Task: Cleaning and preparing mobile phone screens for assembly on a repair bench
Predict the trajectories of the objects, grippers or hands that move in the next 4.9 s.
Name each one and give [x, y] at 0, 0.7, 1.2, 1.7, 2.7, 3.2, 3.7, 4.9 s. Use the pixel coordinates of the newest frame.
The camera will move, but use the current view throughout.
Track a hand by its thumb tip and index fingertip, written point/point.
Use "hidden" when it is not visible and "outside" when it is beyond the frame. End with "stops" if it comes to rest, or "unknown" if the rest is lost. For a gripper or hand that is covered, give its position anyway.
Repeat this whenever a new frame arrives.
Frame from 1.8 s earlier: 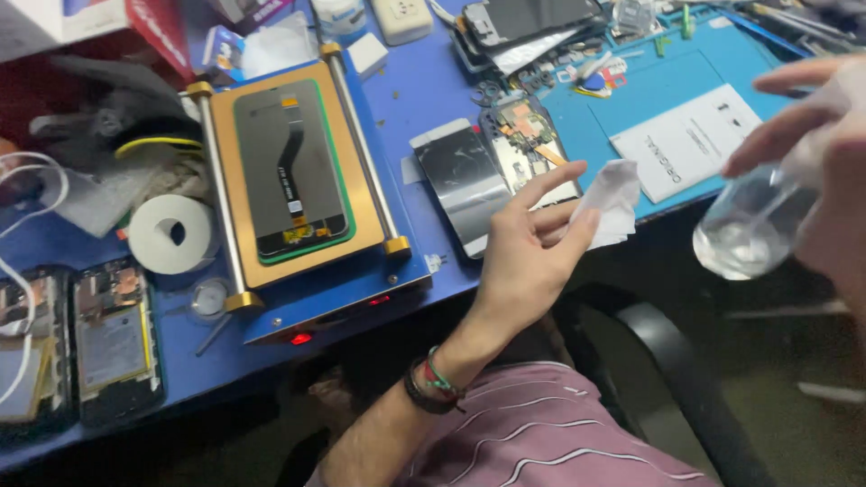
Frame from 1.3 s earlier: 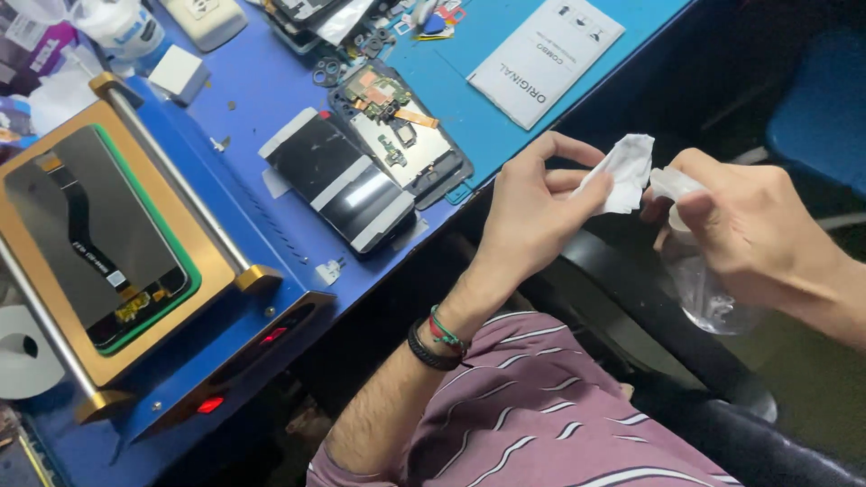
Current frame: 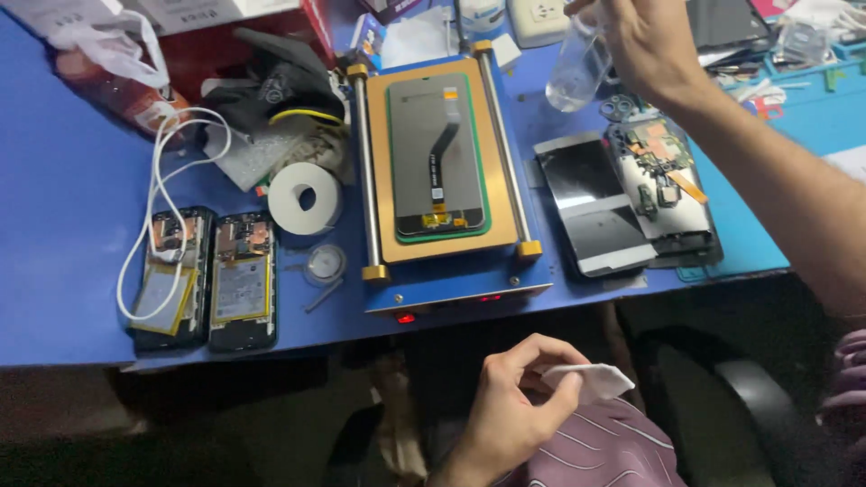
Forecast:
clear spray bottle: [579, 65] [539, 77] stops
white cleaning wipe: [593, 381] [602, 313] [574, 322] [582, 346] [522, 163] [445, 162] [438, 143] [444, 157]
left hand: [576, 375]/[586, 371] [585, 324]/[580, 303] [560, 322]/[540, 294] [559, 336]/[579, 303] [438, 189]/[401, 119] [428, 210]/[425, 205] [404, 206]/[396, 207] [398, 200]/[393, 208]
right hand: outside/[576, 2] [717, 253]/[673, 230] [614, 326]/[612, 307] [603, 360]/[583, 342] [546, 151]/[544, 151] [473, 151]/[444, 151] [466, 165]/[433, 157] [489, 155]/[441, 169]

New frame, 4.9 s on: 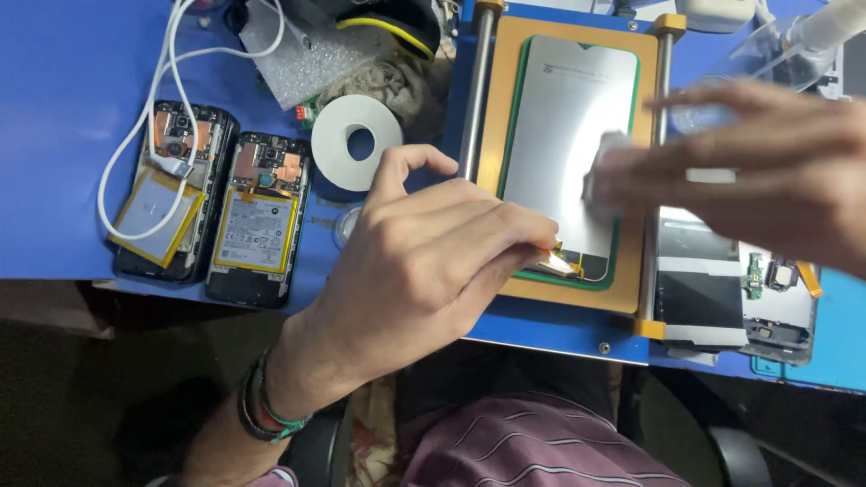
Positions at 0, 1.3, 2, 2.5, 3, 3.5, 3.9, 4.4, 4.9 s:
white cleaning wipe: [605, 173] [630, 79] [605, 220] [612, 220] [612, 204] [605, 234] [613, 198] [612, 212] [622, 171]
left hand: [542, 229]/[540, 246] [548, 230]/[543, 249] [541, 227]/[531, 244] [539, 231]/[533, 245] [544, 230]/[536, 246] [538, 223]/[531, 246] [542, 233]/[533, 245] [540, 232]/[531, 248] [551, 260]/[549, 263]
right hand: [668, 191]/[600, 193] [662, 138]/[639, 114] [679, 245]/[599, 258] [676, 257]/[610, 256] [690, 228]/[607, 231] [681, 265]/[624, 271] [683, 239]/[631, 246] [685, 250]/[635, 251] [706, 207]/[639, 209]

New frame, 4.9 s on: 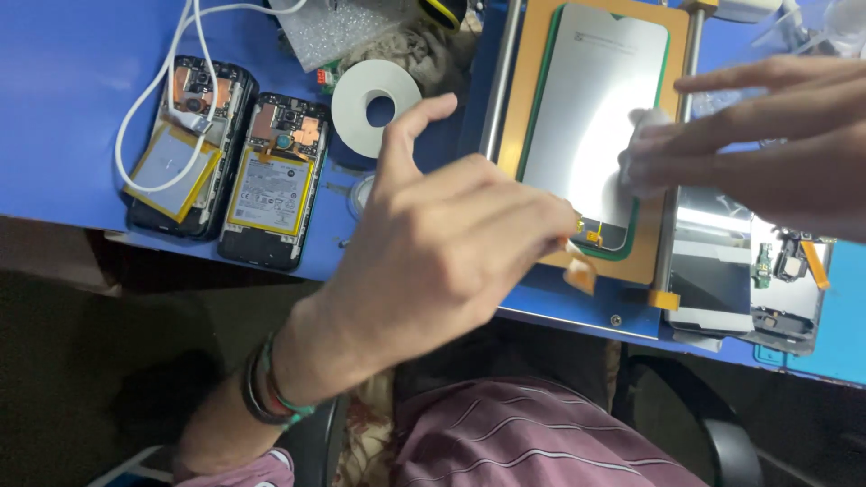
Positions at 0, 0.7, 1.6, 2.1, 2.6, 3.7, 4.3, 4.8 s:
white cleaning wipe: [641, 149] [621, 176] [636, 141] [638, 128] [630, 114] [646, 69] [602, 52] [596, 81]
left hand: [569, 227]/[568, 227] [579, 258]/[562, 278] [572, 240]/[560, 266] [569, 227]/[553, 260] [574, 221]/[564, 256] [596, 222]/[565, 260] [600, 218]/[566, 257] [586, 221]/[548, 262]
right hand: [722, 187]/[656, 187] [702, 217]/[623, 204] [690, 186]/[629, 168] [688, 171]/[630, 152] [667, 160]/[623, 136] [698, 90]/[640, 94] [624, 71]/[581, 59] [697, 99]/outside

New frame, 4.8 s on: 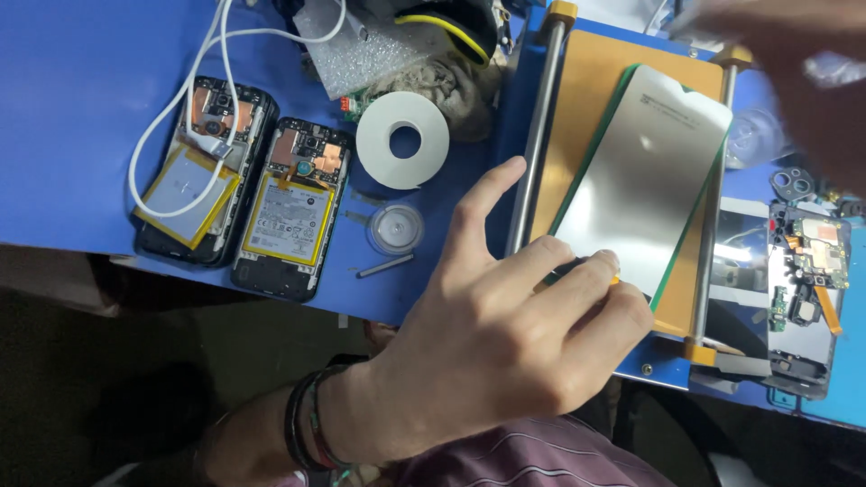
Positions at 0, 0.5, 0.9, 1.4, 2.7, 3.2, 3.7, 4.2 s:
white cleaning wipe: [633, 128] [628, 162] [624, 158] [648, 87] [664, 102] [632, 104] [584, 216] [624, 145]
left hand: [637, 277]/[593, 314] [633, 275]/[601, 319] [633, 275]/[603, 317] [637, 276]/[607, 314] [649, 283]/[612, 314] [636, 281]/[607, 317] [612, 319]/[600, 323] [615, 319]/[598, 326]
right hand: [722, 144]/[689, 24] [674, 231]/[623, 171] [658, 227]/[608, 186] [678, 156]/[650, 116] [690, 149]/[663, 119] [648, 169]/[640, 134] [626, 261]/[585, 236] [652, 193]/[606, 174]

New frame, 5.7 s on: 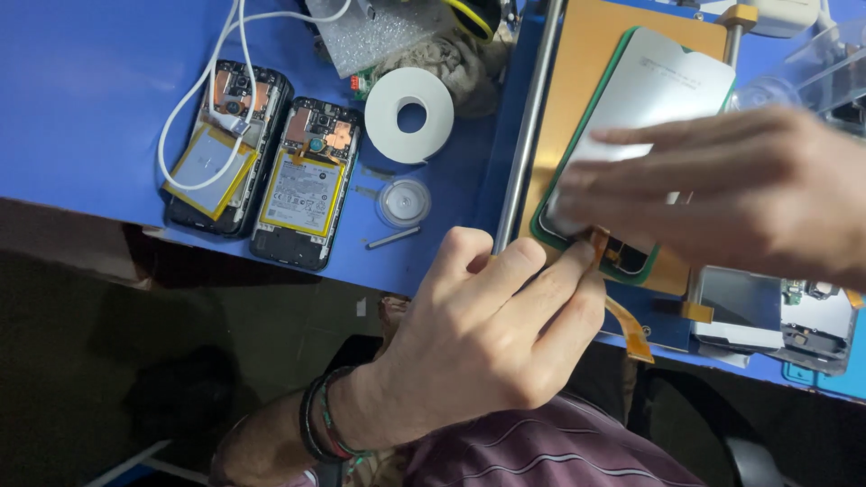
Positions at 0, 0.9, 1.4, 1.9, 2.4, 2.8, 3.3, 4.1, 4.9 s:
white cleaning wipe: [566, 206] [558, 218] [559, 216] [563, 224] [558, 226] [563, 222] [569, 226] [661, 249] [657, 225]
left hand: [589, 278]/[583, 281] [591, 280]/[585, 283] [594, 280]/[588, 283] [593, 278]/[589, 280] [596, 278]/[590, 282] [595, 285]/[591, 283] [599, 289]/[596, 285] [626, 213]/[625, 205] [619, 185]/[610, 195]
right hand: [613, 248]/[567, 222] [611, 259]/[556, 225] [607, 258]/[559, 227] [611, 262]/[562, 224] [604, 257]/[553, 227] [612, 261]/[560, 231] [623, 260]/[570, 230] [743, 324]/[663, 267] [696, 301]/[649, 242]

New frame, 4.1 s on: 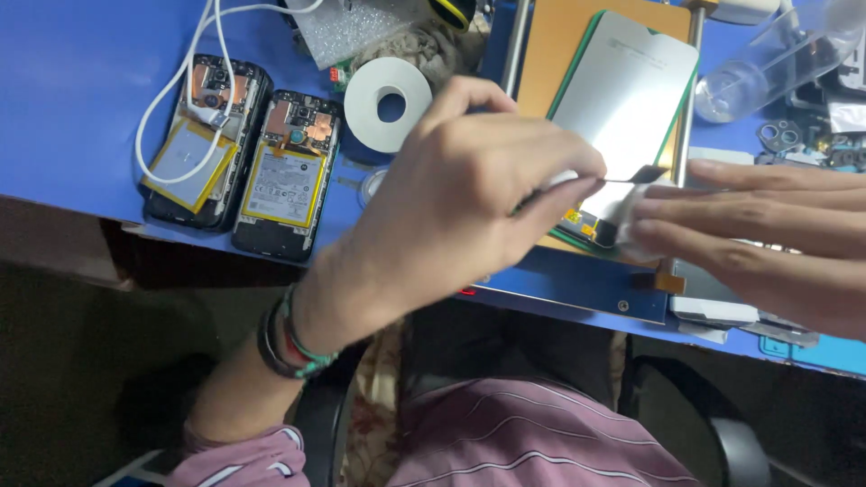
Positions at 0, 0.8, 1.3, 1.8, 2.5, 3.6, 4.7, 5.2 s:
white cleaning wipe: [633, 223] [629, 201] [619, 217] [589, 230] [629, 213] [581, 238] [576, 224] [561, 221]
left hand: [597, 187]/[595, 178] [590, 160]/[581, 170] [585, 159]/[575, 168] [594, 158]/[578, 161] [596, 169]/[579, 169] [586, 167]/[580, 165] [582, 161]/[576, 159] [576, 160]/[564, 163]
right hand: [713, 292]/[635, 240] [669, 273]/[622, 217] [680, 298]/[609, 239] [606, 286]/[571, 245] [672, 242]/[638, 187] [619, 223]/[570, 215] [580, 208]/[571, 218] [580, 208]/[550, 219]

